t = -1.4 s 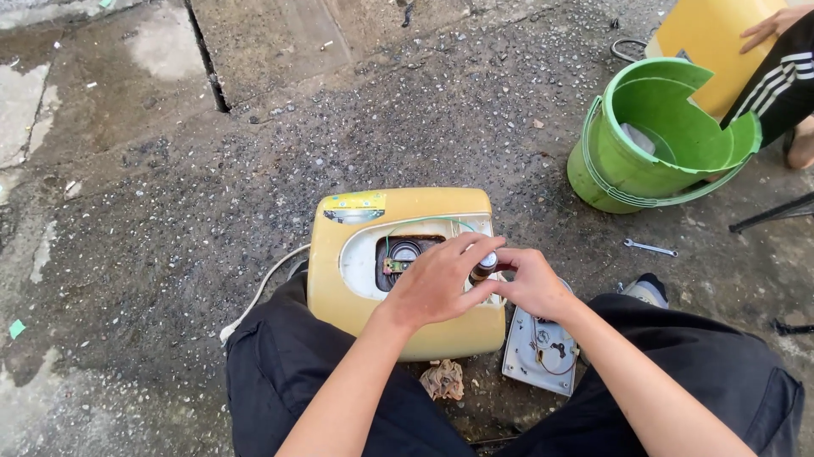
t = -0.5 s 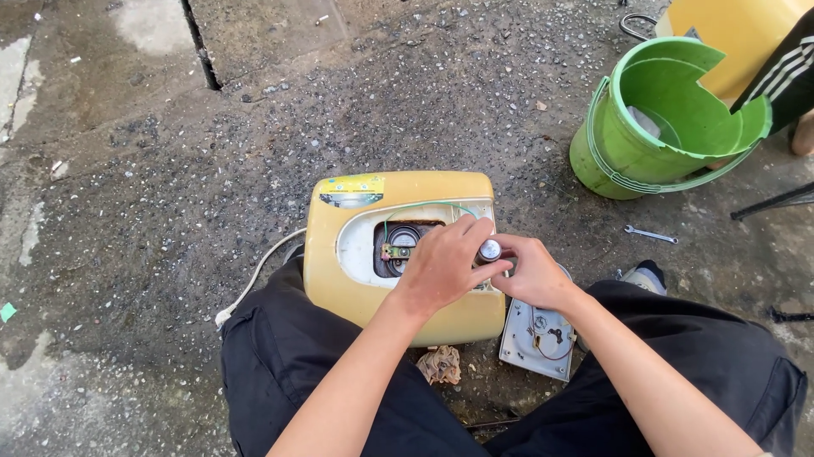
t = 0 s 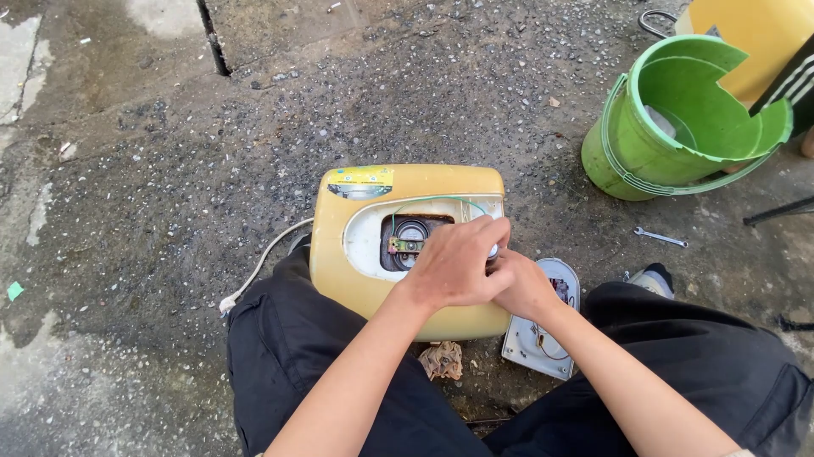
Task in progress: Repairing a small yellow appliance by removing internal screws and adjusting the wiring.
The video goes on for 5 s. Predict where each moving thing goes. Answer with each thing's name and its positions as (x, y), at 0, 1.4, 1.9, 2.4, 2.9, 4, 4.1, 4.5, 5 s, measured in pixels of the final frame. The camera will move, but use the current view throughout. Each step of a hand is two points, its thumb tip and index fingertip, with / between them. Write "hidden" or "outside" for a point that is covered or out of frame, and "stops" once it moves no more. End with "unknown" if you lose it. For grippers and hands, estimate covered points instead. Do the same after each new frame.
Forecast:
left hand: (507, 261)/(498, 249) (516, 257)/(508, 233) (517, 262)/(512, 230) (502, 266)/(517, 229) (505, 270)/(513, 236) (510, 271)/(498, 237) (504, 270)/(502, 234) (505, 269)/(504, 232) (501, 268)/(500, 240)
right hand: (482, 281)/(487, 278) (488, 269)/(499, 244) (491, 267)/(498, 213) (492, 271)/(495, 206) (496, 275)/(490, 208) stops

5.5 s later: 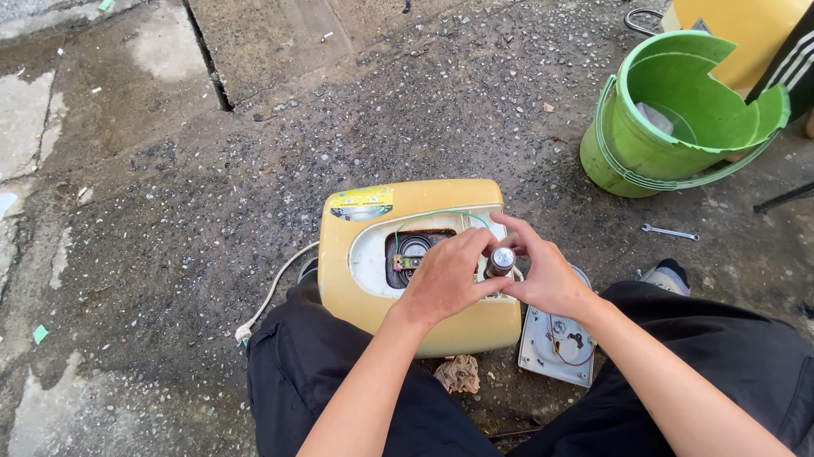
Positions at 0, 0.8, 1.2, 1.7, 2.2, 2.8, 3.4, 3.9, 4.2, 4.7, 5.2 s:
dark-handled screwdriver with metal cap: (501, 261) (502, 260) (498, 257) (438, 233) (379, 230) (383, 230) (384, 227) (397, 228) (438, 230) (486, 251) (486, 250)
left hand: (508, 282)/(495, 250) (510, 280)/(498, 252) (508, 274)/(500, 246) (460, 247)/(433, 233) (391, 241)/(372, 234) (392, 241)/(377, 231) (398, 240)/(380, 230) (415, 238)/(397, 225) (463, 243)/(436, 229) (498, 266)/(481, 249) (496, 265)/(482, 247)
right hand: (500, 286)/(491, 216) (508, 287)/(490, 217) (509, 283)/(488, 220) (494, 285)/(498, 283) (489, 284)/(494, 289) (489, 285)/(499, 288) (558, 286)/(562, 288) (556, 343)/(563, 346) (581, 309)/(585, 299) (571, 307)/(574, 289) (554, 282)/(556, 266)

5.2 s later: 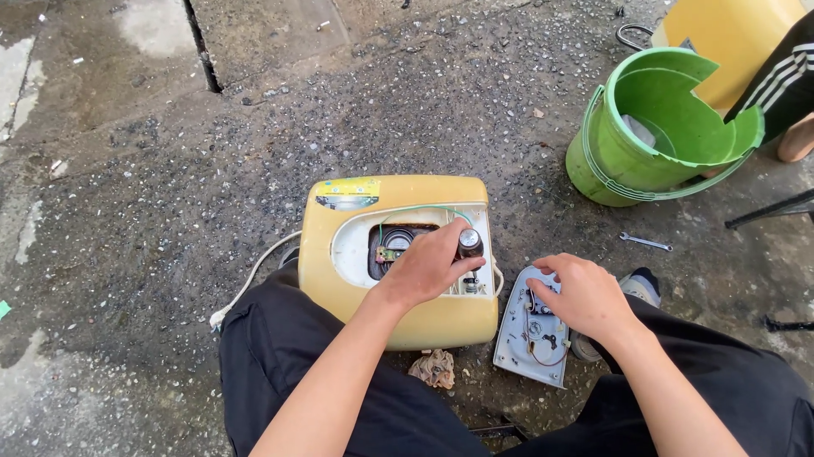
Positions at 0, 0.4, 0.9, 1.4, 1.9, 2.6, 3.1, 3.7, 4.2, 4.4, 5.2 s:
dark-handled screwdriver with metal cap: (471, 245) (475, 248) (504, 260) (503, 264) (505, 267) (506, 258) (504, 266) (499, 264) (492, 262) (495, 262) (499, 261)
left hand: (480, 260)/(467, 242) (484, 266)/(472, 244) (511, 279)/(498, 249) (512, 278)/(506, 252) (518, 281)/(515, 251) (512, 273)/(507, 242) (512, 277)/(512, 248) (511, 278)/(506, 246) (509, 280)/(503, 250) (503, 275)/(509, 253) (509, 276)/(501, 244)
right hand: (534, 281)/(537, 265) (522, 282)/(525, 263) (492, 277)/(497, 263) (489, 286)/(501, 216) (491, 287)/(502, 216) (494, 283)/(500, 216) (493, 287)/(494, 220) (494, 286)/(494, 218) (491, 285)/(496, 220) (497, 285)/(492, 219) (490, 278)/(488, 246)

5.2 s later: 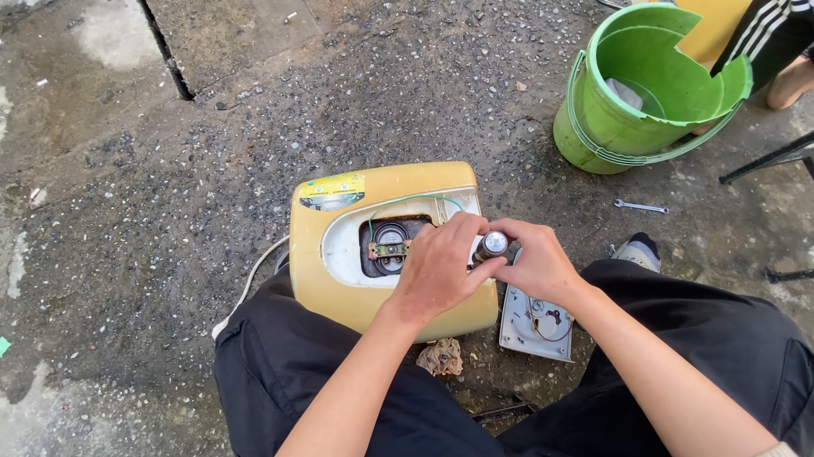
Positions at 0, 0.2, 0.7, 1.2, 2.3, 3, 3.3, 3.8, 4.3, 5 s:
dark-handled screwdriver with metal cap: (492, 246) (492, 247) (488, 251) (491, 237) (488, 242) (488, 243) (487, 242) (497, 237) (493, 243) (472, 252)
left hand: (503, 261)/(492, 229) (496, 256)/(508, 230) (499, 266)/(496, 237) (504, 252)/(493, 225) (501, 255)/(495, 224) (504, 258)/(494, 228) (502, 255)/(489, 226) (503, 258)/(503, 222) (502, 256)/(507, 229) (495, 244)/(476, 236)
right hand: (485, 264)/(479, 232) (492, 262)/(478, 237) (489, 269)/(475, 243) (484, 265)/(477, 227) (487, 263)/(479, 201) (490, 267)/(484, 196) (492, 264)/(494, 194) (497, 265)/(496, 194) (494, 268)/(499, 186) (481, 271)/(483, 264)

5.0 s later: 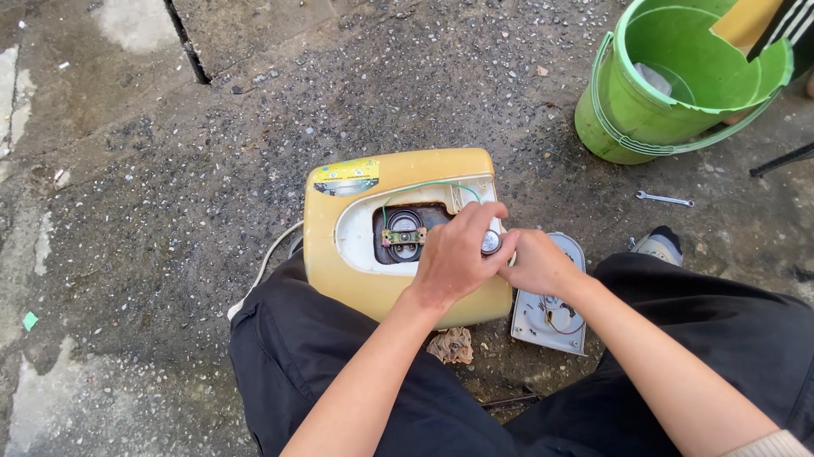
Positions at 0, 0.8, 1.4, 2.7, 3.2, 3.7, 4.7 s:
dark-handled screwdriver with metal cap: (490, 242) (431, 219) (432, 220) hidden hidden hidden (479, 269)
small silver wrench: (665, 199) (665, 199) (665, 199) (665, 199) (673, 199) (586, 195) (412, 271)
left hand: (515, 235)/(495, 226) (443, 206)/(432, 216) (443, 209)/(433, 217) unknown
right hand: (497, 262)/(500, 255) (491, 255)/(490, 255) (494, 256)/(494, 257) (619, 243)/(618, 251) (654, 207)/(659, 205) (593, 194)/(588, 203) (462, 268)/(468, 285)

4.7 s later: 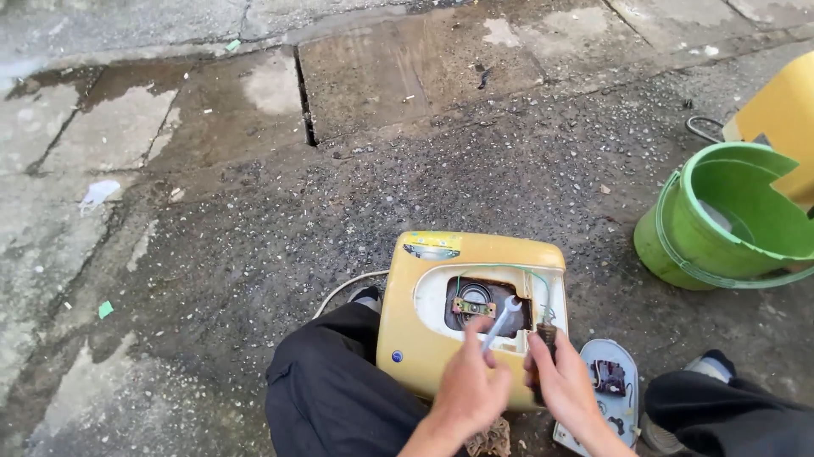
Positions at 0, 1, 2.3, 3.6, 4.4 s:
dark-handled screwdriver with metal cap: (546, 343) (531, 355) (533, 353) (533, 357) (535, 344)
small silver wrench: (499, 325) hidden (482, 293) hidden hidden
left hand: (496, 360)/(490, 323) (455, 297)/(446, 307) (460, 293)/(456, 299) (466, 292)/(463, 298) (462, 304)/(468, 307)
right hand: (530, 338)/(533, 356) (532, 367)/(541, 372) (532, 366)/(539, 370) (532, 367)/(541, 369) (538, 369)/(547, 360)

